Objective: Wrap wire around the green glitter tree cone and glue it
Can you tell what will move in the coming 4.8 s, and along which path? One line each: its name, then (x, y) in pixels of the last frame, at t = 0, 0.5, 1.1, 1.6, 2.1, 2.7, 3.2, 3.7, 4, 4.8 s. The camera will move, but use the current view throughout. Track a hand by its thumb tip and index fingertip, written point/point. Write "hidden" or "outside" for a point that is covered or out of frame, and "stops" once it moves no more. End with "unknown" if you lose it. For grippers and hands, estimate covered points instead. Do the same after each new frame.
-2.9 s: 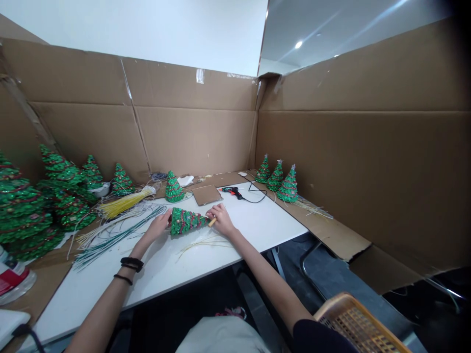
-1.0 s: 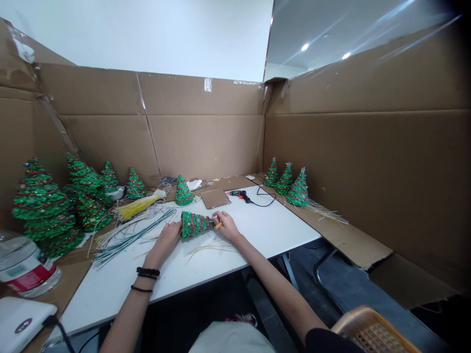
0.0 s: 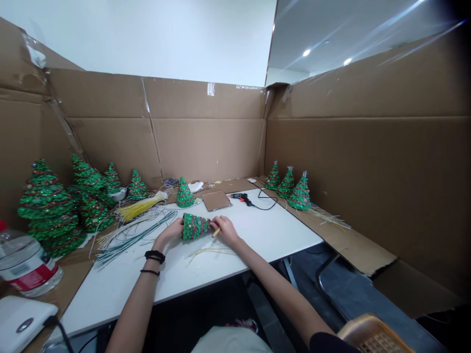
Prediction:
wooden-handled awl: (216, 231) (216, 231) (217, 225) (242, 200) (238, 197) (225, 203) (238, 197) (236, 200) (232, 206) (230, 209)
hot glue gun: (242, 196) (242, 196) (242, 196) (240, 194) (235, 187) (219, 190) (234, 187) (232, 190) (220, 198) (219, 205)
right hand: (211, 223)/(212, 225) (212, 222)/(212, 226) (216, 218)/(216, 215) (240, 200)/(247, 198) (238, 193)/(243, 188) (225, 198)/(225, 190) (237, 193)/(241, 188) (234, 196)/(238, 191) (224, 205)/(224, 197) (226, 211)/(222, 203)

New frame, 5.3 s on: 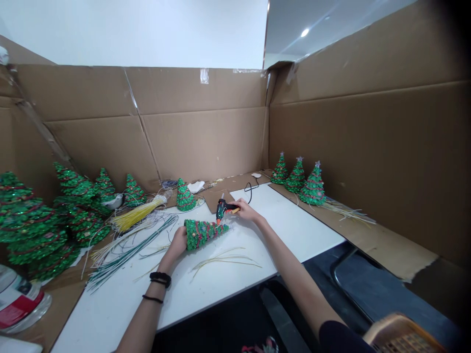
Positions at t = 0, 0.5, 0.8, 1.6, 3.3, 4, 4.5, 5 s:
wooden-handled awl: (235, 210) (235, 209) (249, 198) (251, 202) (225, 221) (224, 221) (224, 221) (233, 216)
hot glue gun: (223, 208) (223, 206) (243, 187) (248, 198) stops
right hand: (233, 212)/(227, 204) (234, 210)/(226, 202) (247, 196)/(248, 189) (247, 200)/(253, 201) (216, 227)/(211, 224) (214, 226)/(211, 225) (214, 228)/(211, 225) (239, 195)/(228, 205)

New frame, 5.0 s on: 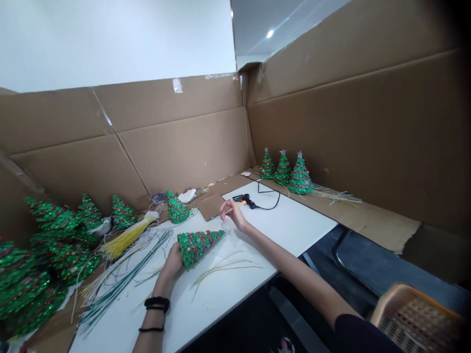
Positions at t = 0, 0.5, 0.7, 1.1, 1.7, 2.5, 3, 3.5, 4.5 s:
wooden-handled awl: (227, 221) (236, 213) (236, 215) (234, 219) (232, 219) (230, 214) stops
left hand: (195, 247)/(195, 245) (201, 242)/(201, 235) (201, 241)/(201, 234) (201, 241)/(202, 234) (180, 232)/(189, 238) (182, 240)/(188, 238) (190, 241)/(195, 237) (190, 238)/(199, 235) (188, 246)/(190, 248)
right hand: (229, 199)/(220, 211) (220, 213)/(228, 226) (220, 214)/(228, 227) (218, 218)/(227, 230) (217, 221)/(224, 231) (220, 216)/(219, 231) stops

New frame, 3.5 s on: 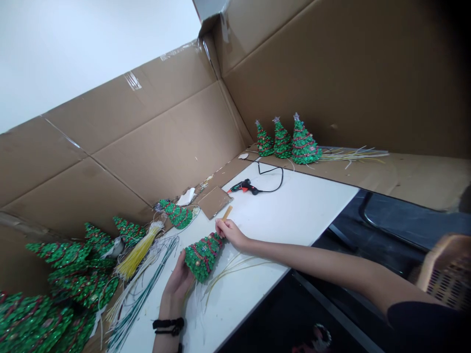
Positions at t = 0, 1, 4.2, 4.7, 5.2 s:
small green glitter tree cone: (203, 256) (199, 256) (160, 247) (139, 250) (180, 244)
wooden-handled awl: (227, 213) (225, 214) (177, 252) (178, 244) (202, 210)
left hand: (189, 249)/(197, 244) (189, 258)/(193, 259) unknown
right hand: (215, 218)/(218, 235) (212, 218)/(217, 236) (146, 275)/(189, 267) (129, 253)/(169, 256) (186, 208)/(195, 210)

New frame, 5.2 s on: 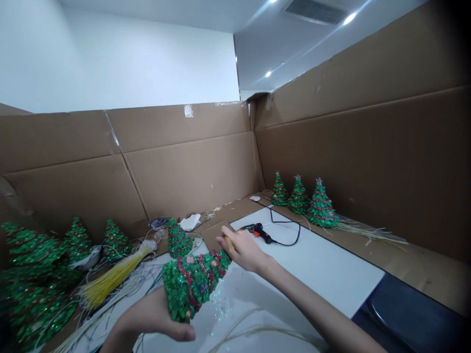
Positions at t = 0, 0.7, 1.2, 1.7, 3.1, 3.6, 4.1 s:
small green glitter tree cone: (193, 280) (199, 281) (196, 283) (197, 277) (186, 288) stops
wooden-handled awl: (230, 245) (228, 261) (231, 272) (231, 268) (198, 237) (217, 245) (209, 241)
thin yellow and white wire strands: hidden outside hidden hidden (62, 236) (86, 273) (153, 251)
left hand: (191, 333)/(194, 298) (194, 293)/(190, 292) outside outside (137, 221)/(139, 220) (170, 229)/(173, 232) (175, 226)/(176, 229)
right hand: (215, 237)/(221, 243) (220, 257)/(223, 266) (220, 262)/(221, 267) (220, 261)/(222, 267) (171, 226)/(182, 244) (181, 229)/(191, 243) (183, 222)/(163, 222)

